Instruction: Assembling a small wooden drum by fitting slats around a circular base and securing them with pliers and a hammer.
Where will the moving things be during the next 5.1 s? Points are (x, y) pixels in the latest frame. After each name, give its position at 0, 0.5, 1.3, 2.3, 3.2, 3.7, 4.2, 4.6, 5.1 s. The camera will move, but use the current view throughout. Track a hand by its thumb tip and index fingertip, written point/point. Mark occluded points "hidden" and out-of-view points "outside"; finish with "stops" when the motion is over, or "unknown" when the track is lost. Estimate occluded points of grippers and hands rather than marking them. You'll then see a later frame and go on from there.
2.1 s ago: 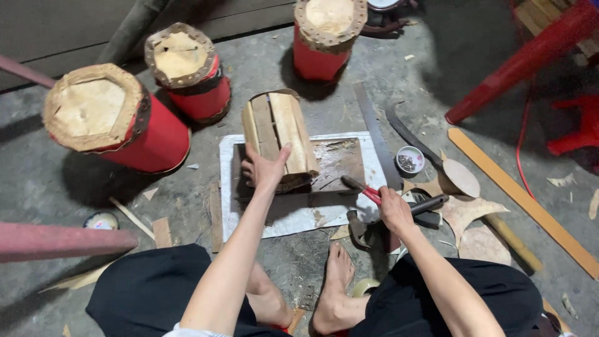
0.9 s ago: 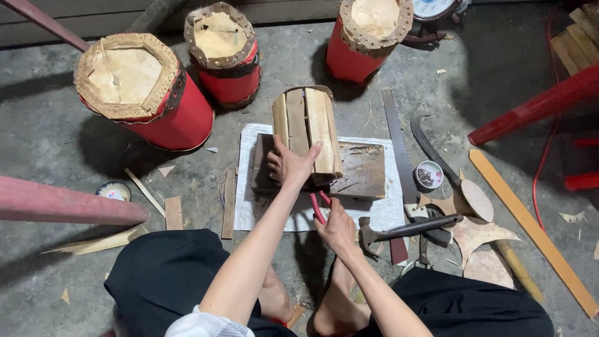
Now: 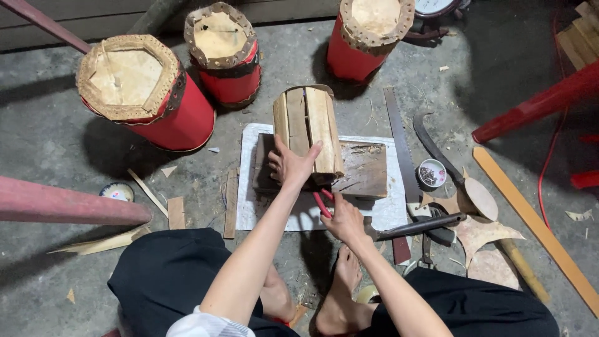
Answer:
red-handled pliers: (323, 199) (324, 199) (321, 203) (328, 213) (397, 217) (320, 210) (313, 211) stops
left hand: (323, 142)/(277, 136) (321, 141)/(276, 135) (321, 143)/(276, 136) (322, 141)/(276, 136) (298, 147)/(271, 153) stops
right hand: (324, 216)/(333, 201) (327, 218)/(334, 201) (318, 221)/(328, 207) (323, 231)/(334, 215) (377, 228)/(402, 225) (311, 220)/(329, 203) (310, 222)/(325, 203) (309, 223)/(325, 205) (311, 228)/(324, 209)

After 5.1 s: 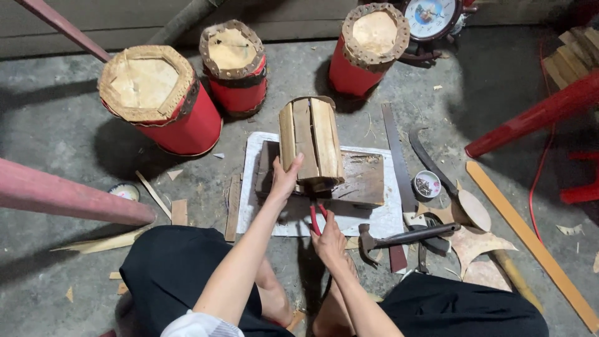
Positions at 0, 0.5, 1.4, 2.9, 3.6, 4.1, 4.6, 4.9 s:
wooden slat drum body: (311, 143) (310, 143) (312, 148) (310, 151) (306, 155) (306, 153) (313, 157) (320, 152)
red-handled pliers: (316, 213) (325, 214) (406, 249) stops
left hand: (302, 153)/(278, 157) (301, 153)/(277, 157) (297, 153)/(276, 163) (280, 143)/(294, 162) (273, 145)/(295, 161) (277, 147)/(295, 161) (321, 161)/(285, 165) (329, 166)/(292, 165)
right hand: (312, 232)/(325, 214) (325, 233)/(334, 213) (327, 189)/(350, 173) (332, 185)/(339, 179) (326, 186)/(333, 180) (325, 187)/(337, 182) (324, 195)/(329, 185) (328, 196)/(328, 191)

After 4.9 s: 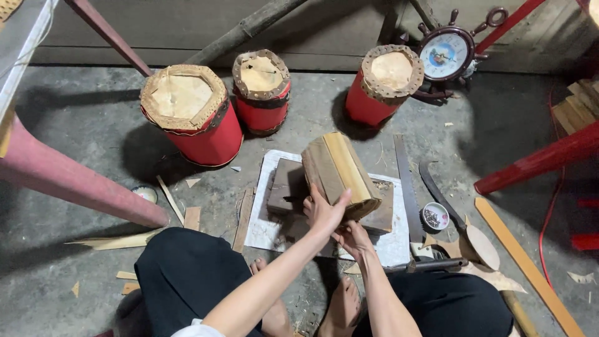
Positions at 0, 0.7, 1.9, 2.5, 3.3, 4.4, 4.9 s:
wooden slat drum body: (340, 176) (359, 184) (364, 187) (370, 188) (369, 199) (363, 205) (362, 205)
left hand: (351, 189)/(314, 185) (358, 205)/(337, 187) (343, 183)/(325, 171) (339, 165)/(338, 156) (331, 186)/(331, 175) (326, 203)/(326, 196) (322, 210)/(323, 204)
right hand: (343, 219)/(342, 215) (359, 224)/(351, 220) (366, 233)/(368, 215) (373, 217)/(376, 210) (392, 219)/(391, 212) (384, 230)/(389, 219) (392, 218)/(394, 210)

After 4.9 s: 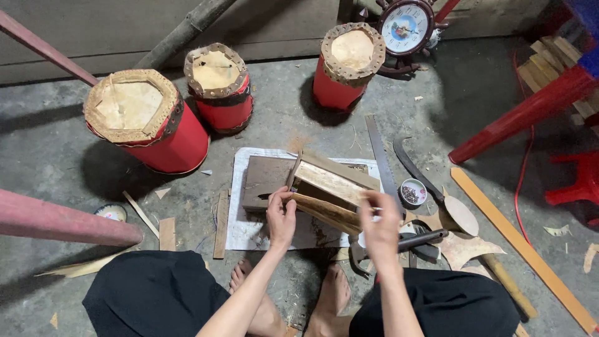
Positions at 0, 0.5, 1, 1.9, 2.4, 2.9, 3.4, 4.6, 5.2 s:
left hand: (293, 202)/(293, 196) (295, 201)/(293, 195) (298, 197)/(294, 190) (298, 193)/(296, 186) (300, 188)/(299, 185) (299, 186)/(297, 183) (301, 182)/(296, 171) (301, 172)/(300, 169) (299, 179)/(298, 172)
right hand: (362, 202)/(363, 193) (298, 213)/(306, 182) (301, 209)/(300, 179) (307, 199)/(300, 182) (311, 198)/(303, 179) (320, 191)/(317, 176) (314, 188)/(320, 174) (367, 214)/(369, 210) (365, 212)/(361, 212)

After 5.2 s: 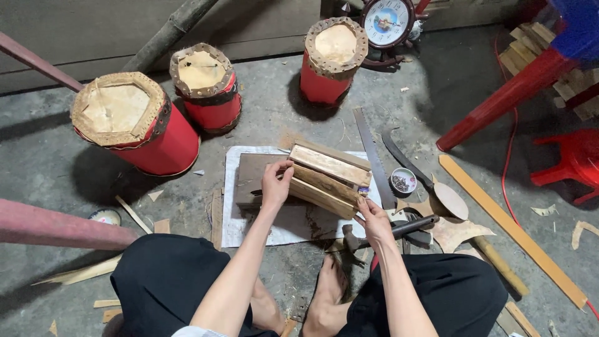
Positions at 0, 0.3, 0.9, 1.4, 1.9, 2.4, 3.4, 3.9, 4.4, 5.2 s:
wooden slat drum body: (328, 180) (329, 180) (329, 181) (328, 179) (330, 179) (323, 183) (298, 150) (300, 157) stops
left hand: (292, 170)/(292, 163) (293, 168)/(287, 161) (291, 173)/(288, 161) (294, 168)/(287, 161) (294, 171)/(285, 162) (310, 192)/(286, 206) (315, 188)/(266, 148) (310, 193)/(272, 151) (278, 135)/(275, 129) (269, 127)/(274, 123)
right hand: (359, 198)/(355, 199) (360, 197)/(354, 201) (355, 198)/(352, 203) (352, 196)/(348, 198) (348, 199)/(372, 165) (318, 198)/(328, 153) (304, 192)/(334, 150) (303, 197)/(336, 158) (307, 195)/(338, 149) (305, 195)/(337, 150)

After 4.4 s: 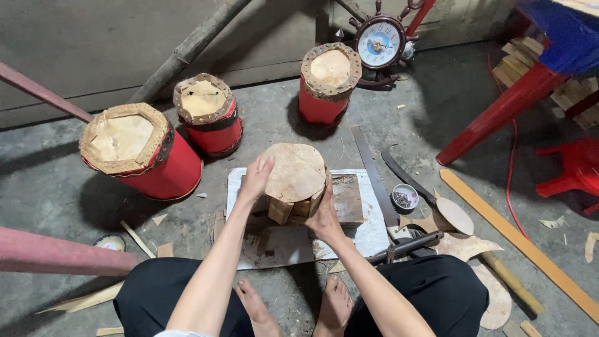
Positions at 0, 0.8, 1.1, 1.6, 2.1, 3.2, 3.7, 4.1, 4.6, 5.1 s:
left hand: (273, 158)/(271, 151) (264, 150)/(270, 146) (262, 152)/(268, 149) (265, 150)/(273, 140) (267, 150)/(273, 141) (289, 163)/(282, 149) (284, 155)/(281, 146) (284, 155)/(283, 145) (286, 155)/(286, 140) (281, 150)/(287, 143)
right hand: (303, 215)/(331, 169) (301, 215)/(331, 170) (289, 218)/(331, 169) (290, 209)/(331, 169) (313, 182)/(330, 165) (318, 179)/(333, 163) (315, 177)/(326, 159) (318, 168)/(323, 153) (321, 162)/(323, 151) (322, 154)/(324, 150)

